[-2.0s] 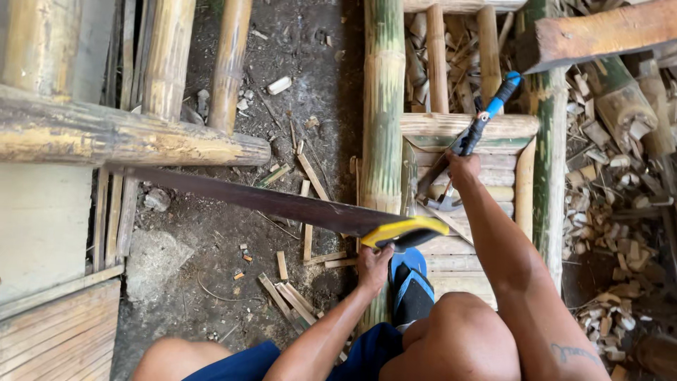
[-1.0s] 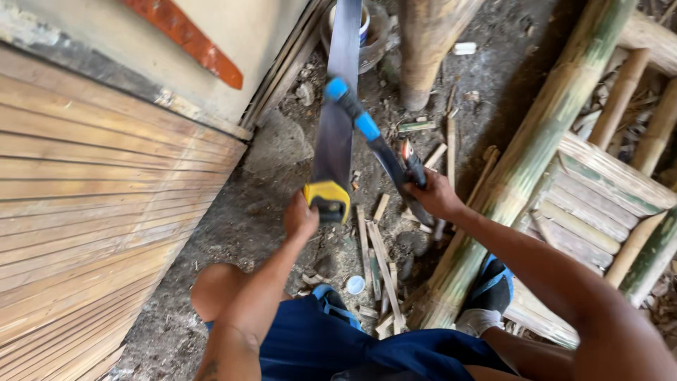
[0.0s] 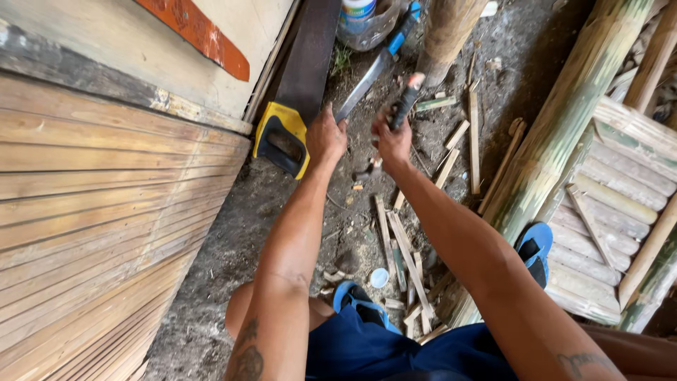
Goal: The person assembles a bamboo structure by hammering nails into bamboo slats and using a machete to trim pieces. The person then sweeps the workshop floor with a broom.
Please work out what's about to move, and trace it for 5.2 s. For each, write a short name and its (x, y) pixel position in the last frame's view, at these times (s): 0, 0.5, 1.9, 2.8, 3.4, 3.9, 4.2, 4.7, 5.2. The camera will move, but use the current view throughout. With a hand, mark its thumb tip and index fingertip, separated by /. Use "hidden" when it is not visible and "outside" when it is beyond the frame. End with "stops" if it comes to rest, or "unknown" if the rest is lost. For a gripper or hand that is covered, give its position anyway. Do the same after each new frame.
hammer with black and orange handle: (398, 119) (380, 91) hidden hidden hidden hidden hidden hidden hidden
left hand: (345, 126)/(334, 116) (379, 131)/(370, 120) outside outside outside outside outside outside outside
right hand: (378, 122)/(384, 118) (381, 116)/(378, 115) outside outside outside outside outside outside outside

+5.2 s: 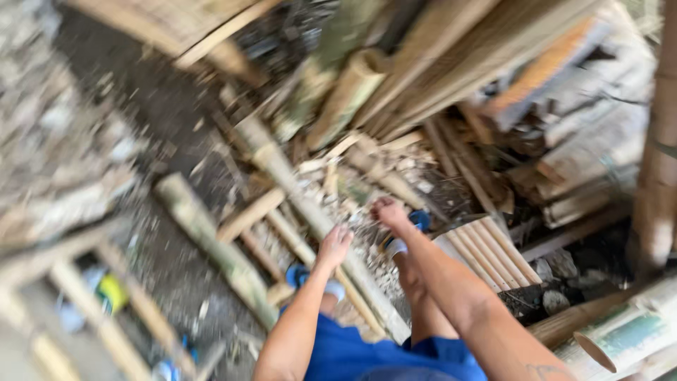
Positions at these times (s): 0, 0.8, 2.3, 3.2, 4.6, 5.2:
bamboo frame with slatted panel: (291, 265) (291, 265) (291, 265) (302, 342) outside outside
left hand: (350, 231)/(345, 224) (163, 270)/(165, 263) (177, 194)/(166, 174) (73, 267)/(78, 248) outside outside
right hand: (373, 197)/(370, 203) (208, 201)/(209, 201) (211, 255)/(213, 254) (203, 327)/(215, 324) outside outside

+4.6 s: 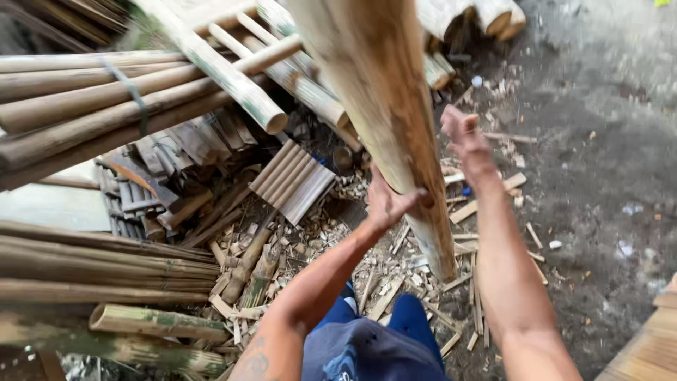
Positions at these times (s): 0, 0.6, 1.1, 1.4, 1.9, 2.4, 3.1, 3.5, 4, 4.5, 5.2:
bamboo frame with slatted panel: (381, 116) (325, 120) (324, 92) (322, 70) (332, 60) (312, 69) (263, 38) (266, 43) (257, 37) (268, 43) (268, 43)
left hand: (426, 192)/(381, 152) (323, 62)/(305, 63) (331, 53)/(316, 55) (301, 12)/(292, 22) (340, 61)/(346, 74) outside/(280, 10) (238, 106)/(238, 118) (260, 122)/(235, 133) (262, 92)/(242, 80) (427, 73)/(423, 72) (512, 22)/(505, 27)
right hand: (469, 128)/(442, 120) (398, 150)/(391, 158) (383, 127)/(380, 136) (373, 107)/(368, 111) (356, 61)/(355, 79) (332, 11)/(333, 40) (252, 107)/(264, 92) (323, 95)/(330, 76) (371, 94)/(375, 92) (492, 113)/(492, 114) (602, 38)/(597, 42)

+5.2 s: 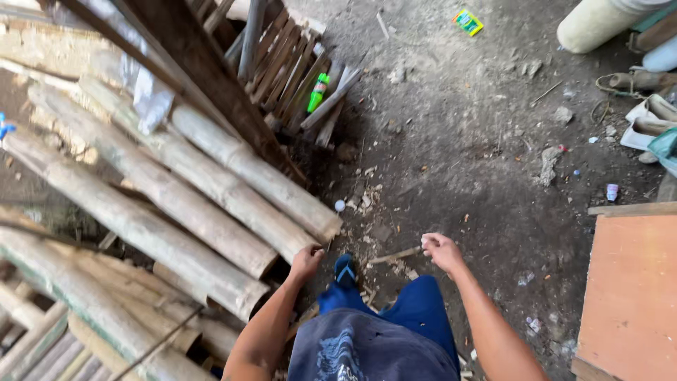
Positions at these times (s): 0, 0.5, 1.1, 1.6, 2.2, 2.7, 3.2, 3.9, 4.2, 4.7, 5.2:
stick broom: hidden hidden hidden hidden hidden (225, 17) outside outside outside outside outside
left hand: (323, 249)/(320, 245) (343, 199)/(335, 201) (378, 91)/(374, 98) (377, 32)/(373, 41) (388, 15)/(389, 24) (275, 11)/(267, 22) (265, 13)/(257, 31) outside outside outside outside
right hand: (423, 240)/(421, 236) (446, 145)/(440, 146) (431, 37)/(425, 40) outside outside outside outside outside outside outside outside

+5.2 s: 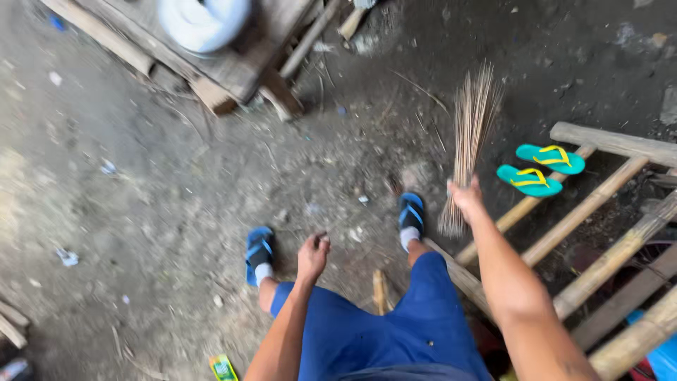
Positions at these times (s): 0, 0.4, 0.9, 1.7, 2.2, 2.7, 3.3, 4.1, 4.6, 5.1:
stick broom: (468, 148) (397, 156) (341, 194) (284, 368) (254, 241) (196, 227) (178, 354) (242, 362) (242, 377) (268, 353)
left hand: (326, 237)/(324, 233) (389, 240)/(384, 236) (374, 270)/(370, 265) (343, 368)/(338, 362) (327, 308)/(326, 303) (270, 275)/(271, 270) (284, 313)/(286, 307) (278, 325)/(282, 316) (285, 284)/(287, 278) (357, 263)/(358, 259)
right hand: (442, 175)/(469, 163) (430, 193)/(431, 165) (400, 215)/(392, 190) (309, 349)/(310, 342) (278, 247)/(282, 237) (233, 233)/(239, 221) (196, 343)/(209, 329) (225, 328)/(234, 332) (231, 352)/(228, 355) (263, 331)/(256, 327)

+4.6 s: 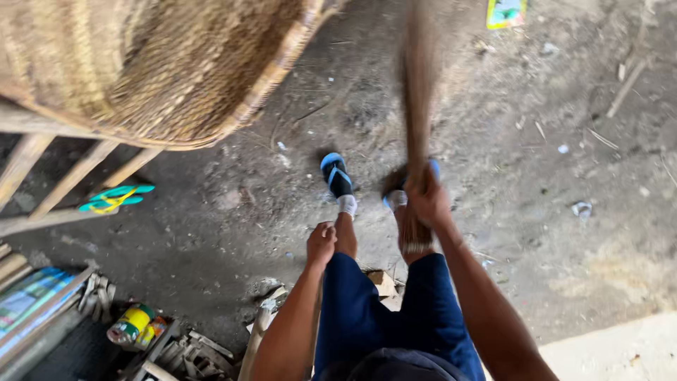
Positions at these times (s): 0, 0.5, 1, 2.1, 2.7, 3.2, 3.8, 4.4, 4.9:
stick broom: (418, 127) (387, 120) (380, 90) outside outside outside outside outside outside
woven rattan cradle: (137, 53) (137, 53) (137, 53) (123, 28) (180, 124) (134, 81) (179, 51) (278, 11) outside
left hand: (332, 225)/(332, 221) (262, 218)/(263, 213) (255, 186)/(257, 182) (305, 26)/(298, 11) (348, 185)/(345, 185) (327, 57)/(312, 53) (355, 57)/(320, 33) (421, 8)/outside (519, 23)/(506, 19)
right hand: (408, 184)/(423, 160) (376, 168)/(389, 156) (371, 142)/(377, 136) outside outside outside outside (656, 44)/(664, 26) outside

